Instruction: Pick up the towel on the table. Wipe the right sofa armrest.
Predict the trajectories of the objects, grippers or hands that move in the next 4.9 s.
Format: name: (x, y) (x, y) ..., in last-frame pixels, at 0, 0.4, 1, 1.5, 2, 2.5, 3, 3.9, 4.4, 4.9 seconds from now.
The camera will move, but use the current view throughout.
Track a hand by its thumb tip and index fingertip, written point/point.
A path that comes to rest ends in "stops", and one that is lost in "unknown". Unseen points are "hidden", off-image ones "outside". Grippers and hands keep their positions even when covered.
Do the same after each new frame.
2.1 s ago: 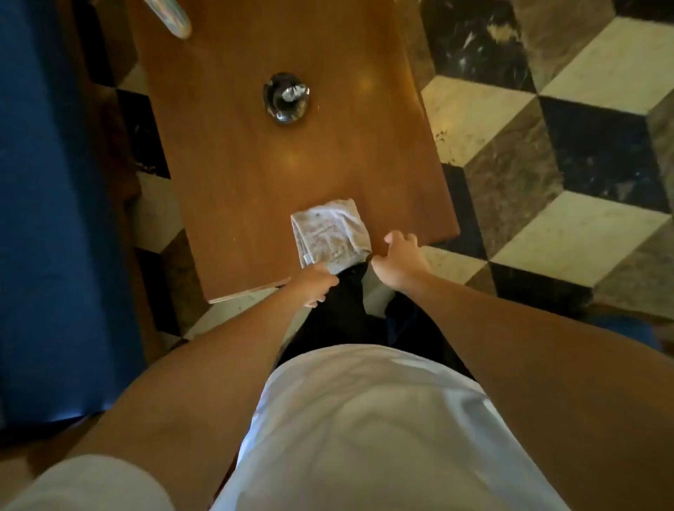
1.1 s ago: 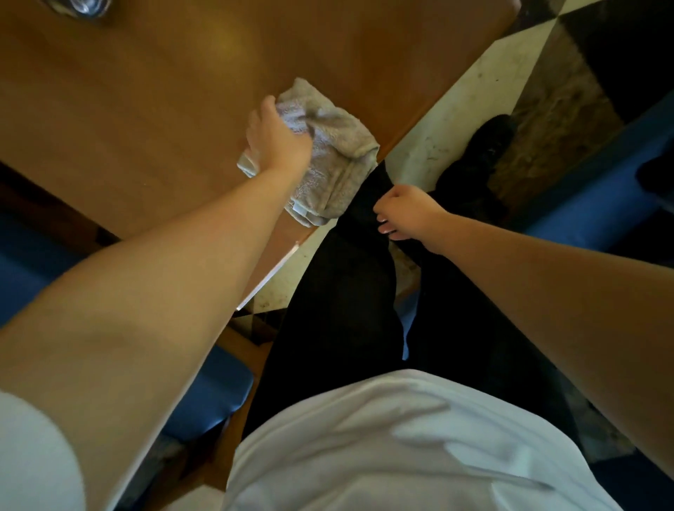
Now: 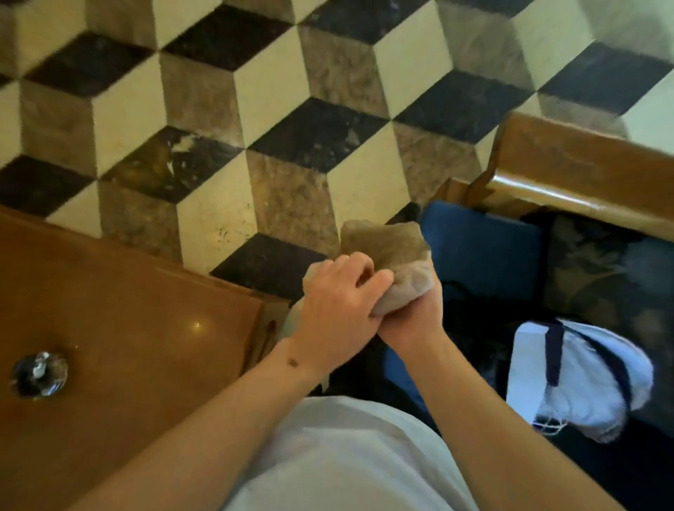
gray folded towel: (379, 263) (465, 204) (531, 29) outside outside outside (551, 68) (592, 155) (602, 152) (549, 147)
left hand: (381, 295)/(380, 277) (394, 174)/(387, 183) (514, 41)/(497, 64) outside outside outside (649, 65)/(639, 72) (622, 151)/(646, 187) (665, 148)/(663, 176) (647, 152)/(647, 173)
right hand: (425, 248)/(380, 243) (536, 199)/(486, 180) (644, 73)/(553, 61) outside outside (667, 22)/(645, 71) (557, 80)/(548, 88) (619, 158)/(592, 175) (592, 118)/(610, 144) (580, 147)/(552, 154)

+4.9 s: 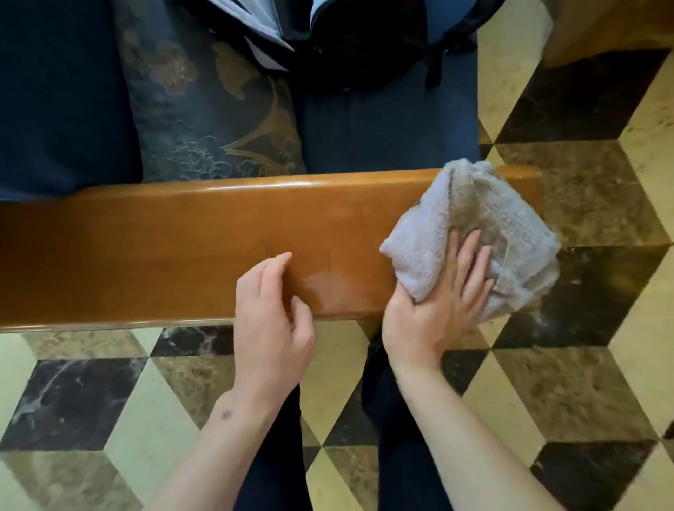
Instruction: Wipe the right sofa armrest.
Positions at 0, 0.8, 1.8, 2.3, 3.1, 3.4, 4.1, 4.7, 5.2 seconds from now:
gray folded towel: (472, 240) (137, 242) (462, 232) (366, 252) (147, 264) (364, 239) (440, 258) (81, 258) outside
left hand: (296, 296)/(288, 256) (46, 338)/(11, 301) (344, 284)/(324, 257) (225, 299)/(210, 271) (144, 310)/(105, 312) (352, 273)/(314, 262) (371, 225)/(403, 195) (28, 296)/(10, 277) outside
right hand: (411, 265)/(460, 233) (93, 303)/(120, 237) (455, 285)/(448, 234) (303, 266)/(350, 245) (198, 307)/(150, 292) (392, 289)/(352, 255) (341, 269)/(401, 243) (77, 330)/(57, 275) outside

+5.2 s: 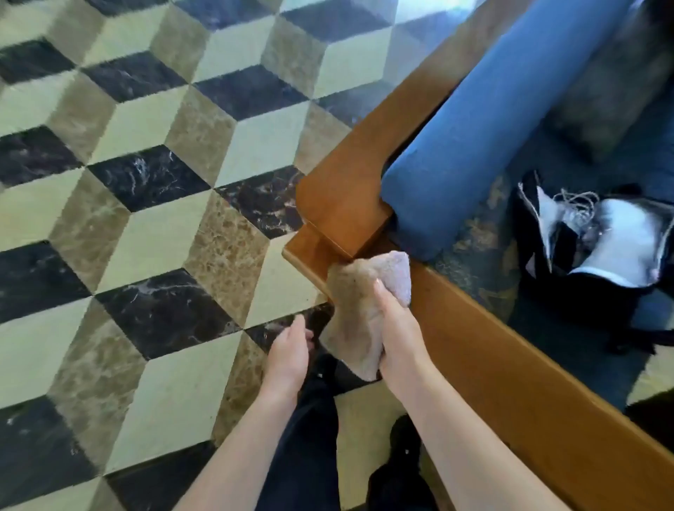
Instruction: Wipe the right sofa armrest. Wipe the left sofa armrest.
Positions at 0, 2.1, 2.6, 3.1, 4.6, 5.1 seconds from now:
gray folded towel: (363, 308) outside outside outside outside outside
left hand: (297, 312)/(313, 330) outside outside outside outside outside

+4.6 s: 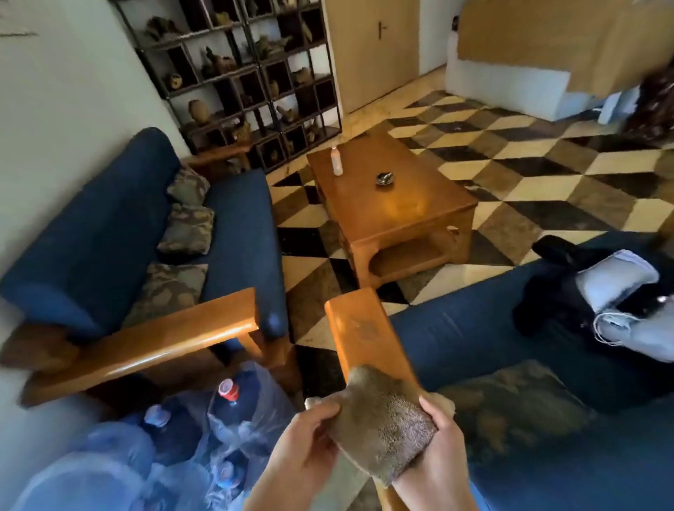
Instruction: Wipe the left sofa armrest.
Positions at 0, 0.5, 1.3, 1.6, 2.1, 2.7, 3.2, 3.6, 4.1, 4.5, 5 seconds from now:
gray folded towel: (379, 421) (458, 403) (357, 391) (340, 457) (413, 503) (382, 358) (360, 299) (354, 310) (383, 366) (416, 435) (426, 478)
left hand: (342, 414)/(353, 404) (425, 378)/(428, 375) (352, 365)/(360, 370) (340, 420)/(344, 422) (378, 415)/(379, 426) (340, 308)/(347, 298) (330, 279)/(335, 279) (335, 311)/(346, 304) (359, 361)/(377, 353) (391, 422)/(415, 418) (402, 468)/(430, 466)

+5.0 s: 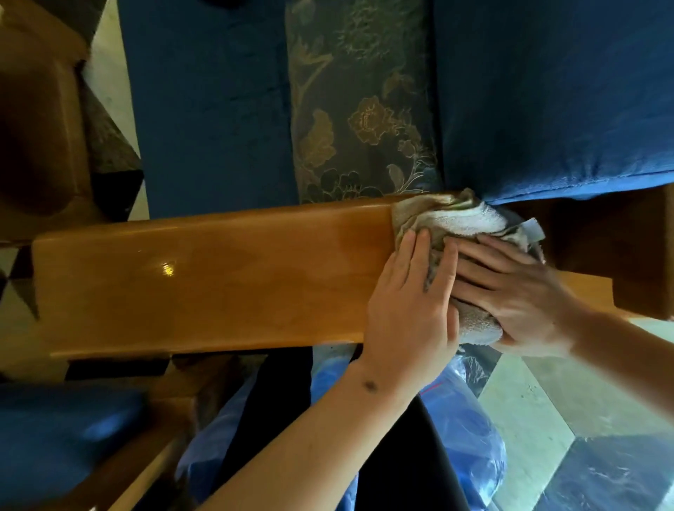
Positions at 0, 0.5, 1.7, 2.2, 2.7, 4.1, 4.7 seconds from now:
gray folded towel: (465, 258) (321, 259) (151, 280) (396, 273) (509, 276) (148, 309) (400, 265)
left hand: (443, 296)/(444, 243) (272, 299)/(278, 253) (119, 331)/(103, 289) (356, 305)/(347, 254) (455, 282)/(469, 232) (118, 369)/(106, 328) (363, 304)/(352, 255)

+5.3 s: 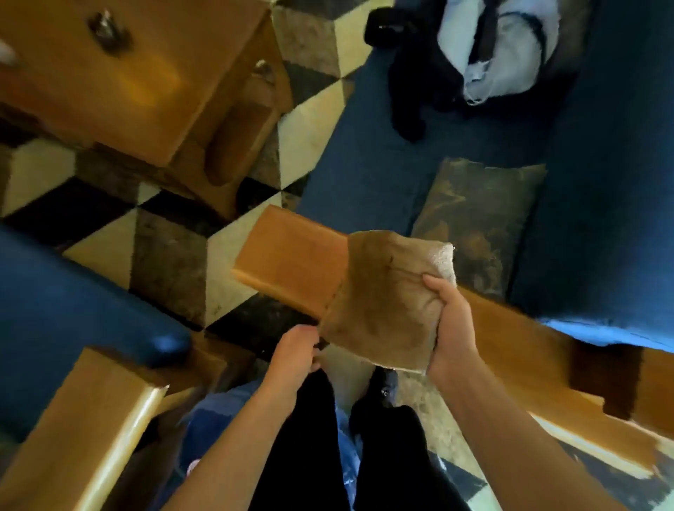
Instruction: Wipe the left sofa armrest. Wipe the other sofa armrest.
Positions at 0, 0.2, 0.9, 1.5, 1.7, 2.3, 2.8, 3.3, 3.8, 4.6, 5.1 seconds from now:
gray folded towel: (388, 300) (224, 291) outside outside outside (51, 439) outside outside outside (96, 401) outside
left hand: (315, 330)/(324, 334) (192, 332)/(228, 335) outside outside/(16, 448) (68, 418)/(73, 416) outside outside outside outside (72, 501)/outside outside
right hand: (420, 279)/(403, 277) (250, 254)/(229, 257) outside outside outside (69, 457)/(44, 460) outside outside outside (107, 373)/(115, 388) outside

